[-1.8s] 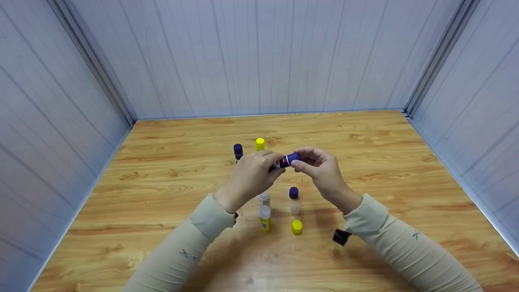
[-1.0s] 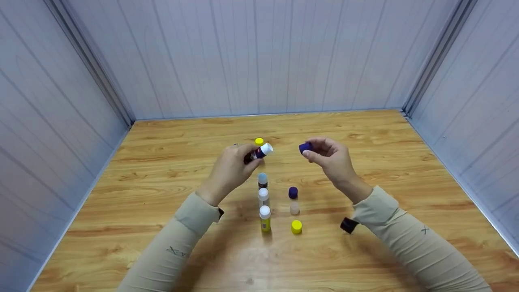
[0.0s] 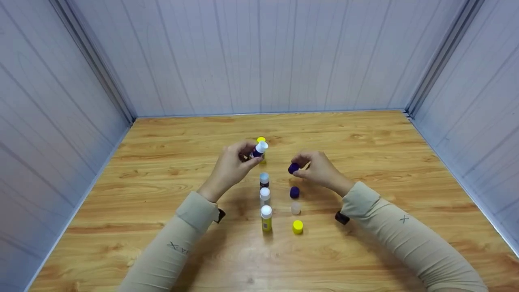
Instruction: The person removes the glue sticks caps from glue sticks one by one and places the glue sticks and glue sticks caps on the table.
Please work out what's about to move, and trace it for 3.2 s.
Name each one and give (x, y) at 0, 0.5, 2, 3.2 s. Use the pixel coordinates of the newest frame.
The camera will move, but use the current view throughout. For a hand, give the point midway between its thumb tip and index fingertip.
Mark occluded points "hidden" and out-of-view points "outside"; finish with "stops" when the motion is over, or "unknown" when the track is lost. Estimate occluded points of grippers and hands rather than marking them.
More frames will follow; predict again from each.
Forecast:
dark blue glue stick: (257, 152) (256, 156) (263, 168) (264, 168)
left hand: (260, 153) (258, 156) (262, 168) (239, 144)
right hand: (290, 167) (290, 176) stops

